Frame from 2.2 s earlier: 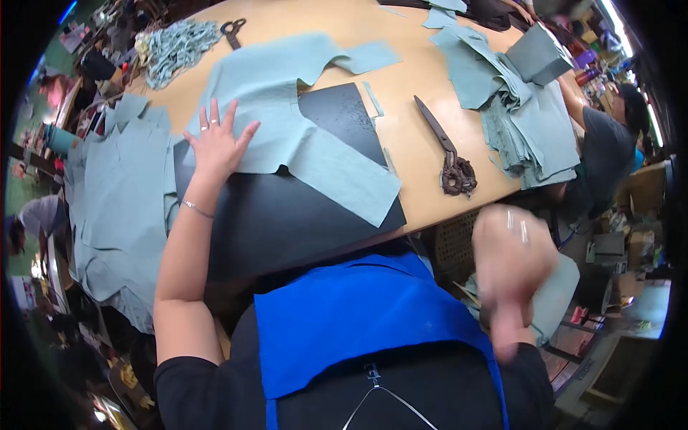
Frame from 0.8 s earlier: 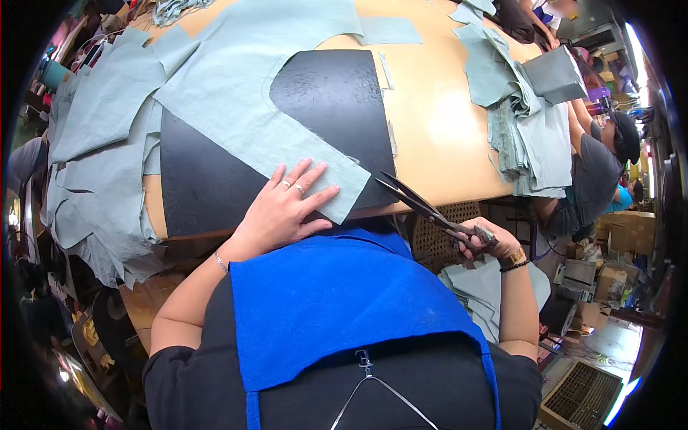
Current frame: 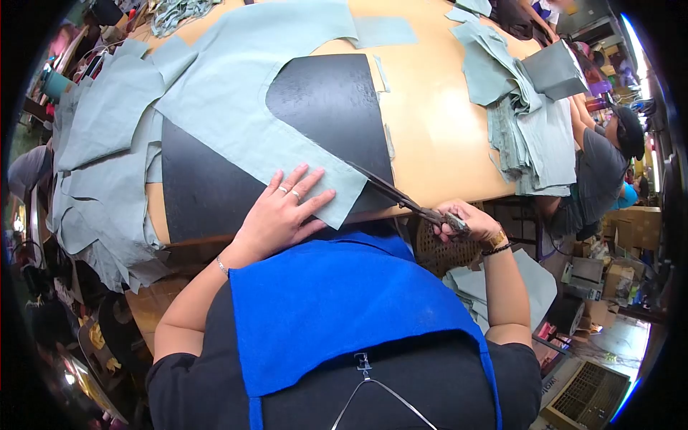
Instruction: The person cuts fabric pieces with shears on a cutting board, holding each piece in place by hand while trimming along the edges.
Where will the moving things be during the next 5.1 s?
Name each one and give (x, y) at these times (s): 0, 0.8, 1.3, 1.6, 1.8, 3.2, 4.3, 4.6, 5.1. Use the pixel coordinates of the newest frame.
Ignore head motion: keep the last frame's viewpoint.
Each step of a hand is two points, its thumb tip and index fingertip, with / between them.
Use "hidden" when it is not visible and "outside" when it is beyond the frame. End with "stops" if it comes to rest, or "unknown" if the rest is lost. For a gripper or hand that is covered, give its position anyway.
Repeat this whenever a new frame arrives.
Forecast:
large dark metal shears: (412, 204) (408, 200) (403, 195) (401, 196) (398, 194) (375, 178) (373, 179) (371, 177) (364, 175)
pale green U-shaped fabric piece: (226, 86) (225, 88) hidden hidden hidden (229, 87) (231, 94) (231, 96) (237, 98)
right hand: (439, 230)/(441, 231) (435, 223)/(439, 226) (430, 221)/(436, 222) (429, 219)/(432, 219) (425, 218)/(429, 219) (401, 205)/(407, 206) (397, 198)/(403, 202) (392, 194)/(393, 198) (390, 197)/(388, 201)

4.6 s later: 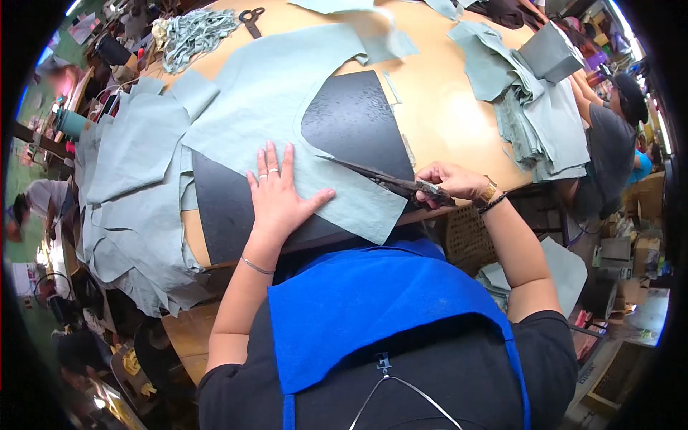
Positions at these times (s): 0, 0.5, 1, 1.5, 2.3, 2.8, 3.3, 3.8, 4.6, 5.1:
large dark metal shears: (397, 183) (389, 182) (388, 185) (387, 192) (381, 194) (381, 200) (377, 211) (381, 238) (372, 235) (371, 230)
pale green U-shaped fabric piece: (258, 123) (264, 125) (270, 127) (271, 126) (274, 129) (276, 130) (281, 128) (268, 145) (272, 154) (275, 154)
right hand: (418, 197)/(419, 200) (416, 199)/(415, 203) (413, 203)/(416, 206) (411, 213)/(412, 217) (401, 213)/(403, 218) (402, 214)/(406, 223) (404, 220)/(402, 239) (411, 250)/(408, 267) (391, 253)/(393, 261) (389, 251)/(392, 255)

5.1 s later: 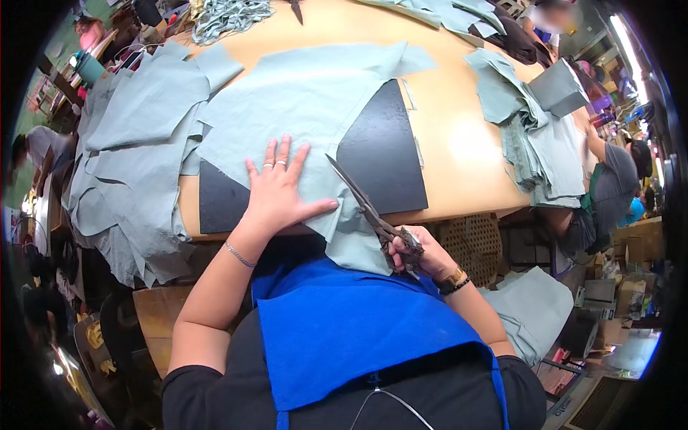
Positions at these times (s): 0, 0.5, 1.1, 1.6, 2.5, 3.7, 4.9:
large dark metal shears: (376, 220) (380, 221) (381, 216) (386, 219) (389, 211) stops
pale green U-shaped fabric piece: (293, 130) (296, 131) (305, 117) (299, 129) (297, 139) hidden hidden
right hand: (392, 243)/(393, 250) (394, 244)/(394, 248) (393, 234)/(392, 245) (396, 235)/(395, 246) (397, 231)/(393, 240) (397, 220)/(393, 237) (395, 223)/(391, 234)

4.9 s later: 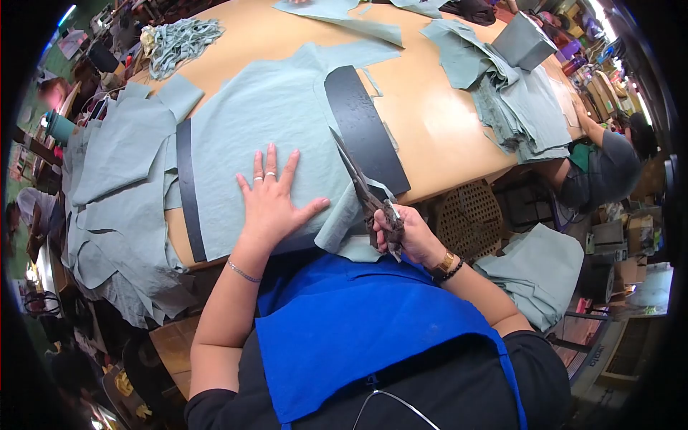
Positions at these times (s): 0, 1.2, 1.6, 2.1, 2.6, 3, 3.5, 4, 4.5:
large dark metal shears: (368, 197) (370, 191) (370, 184) (373, 185) (376, 186) (381, 193) (378, 190) (382, 198) (375, 190)
pale green U-shaped fabric piece: hidden (277, 153) (282, 143) (282, 150) (282, 156) (287, 152) (286, 153) (287, 167) (290, 168)
right hand: (377, 211)/(377, 223) (377, 206)/(376, 219) (379, 197)/(377, 213) (382, 198)/(382, 214) (384, 200)/(383, 214) (388, 209)/(389, 222) (385, 204)/(384, 216) (395, 217)/(396, 225) (387, 209)/(385, 217)

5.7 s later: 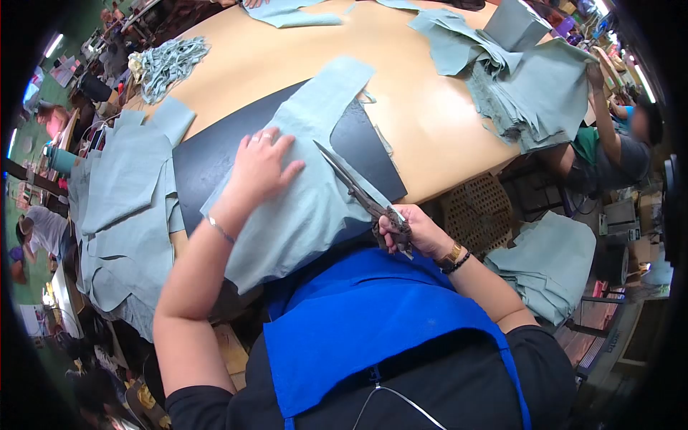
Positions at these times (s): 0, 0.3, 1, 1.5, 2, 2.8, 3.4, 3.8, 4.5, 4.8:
pale green U-shaped fabric piece: (295, 200) (292, 197) (299, 205) (306, 208) (304, 207) (309, 204) (315, 205) (317, 207) (320, 212) (327, 210)
left hand: (305, 178)/(291, 135) (304, 180)/(311, 122) (315, 184)/(297, 131) (316, 175)/(298, 141) (316, 169)/(304, 124) (328, 175)/(300, 131) (324, 160)/(304, 132) unknown
right hand: (380, 221)/(381, 230) (378, 215)/(381, 228) (378, 219)/(378, 229) (378, 218)/(377, 229) (377, 213)/(380, 225) (375, 218)/(374, 225) (374, 214)/(375, 225) (371, 206)/(374, 221) (372, 206)/(373, 222) (370, 212)/(371, 224)

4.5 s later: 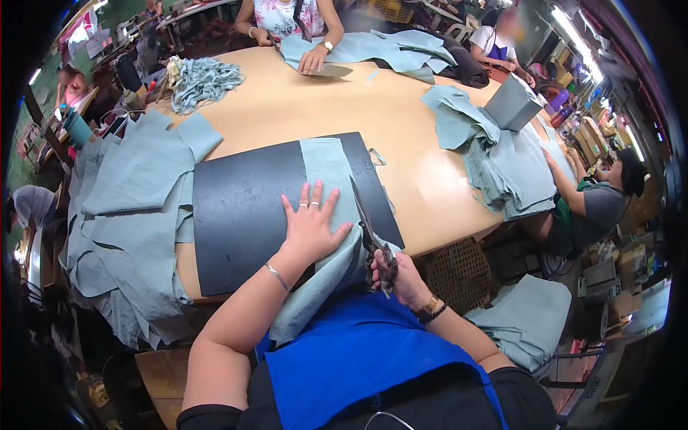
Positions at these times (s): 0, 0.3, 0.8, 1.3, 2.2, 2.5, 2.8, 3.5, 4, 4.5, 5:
large dark metal shears: (374, 240) (374, 243) (373, 240) (375, 236) (373, 235) (371, 237) (372, 233) (386, 225) (394, 247) (394, 240) (395, 241)
pale green U-shaped fabric piece: (328, 253) (334, 252) (337, 252) (337, 250) (338, 246) (340, 246) (342, 247) (336, 245) (303, 235) stops
right hand: (378, 252)/(376, 266) (376, 257)/(374, 268) (378, 250)/(374, 263) (378, 249)/(375, 262) (378, 243)/(375, 258) (373, 245)/(370, 259) (376, 237)/(370, 254) (397, 229)/(384, 248) (414, 254)/(415, 268) (411, 253)/(415, 258) (415, 257)/(418, 262)

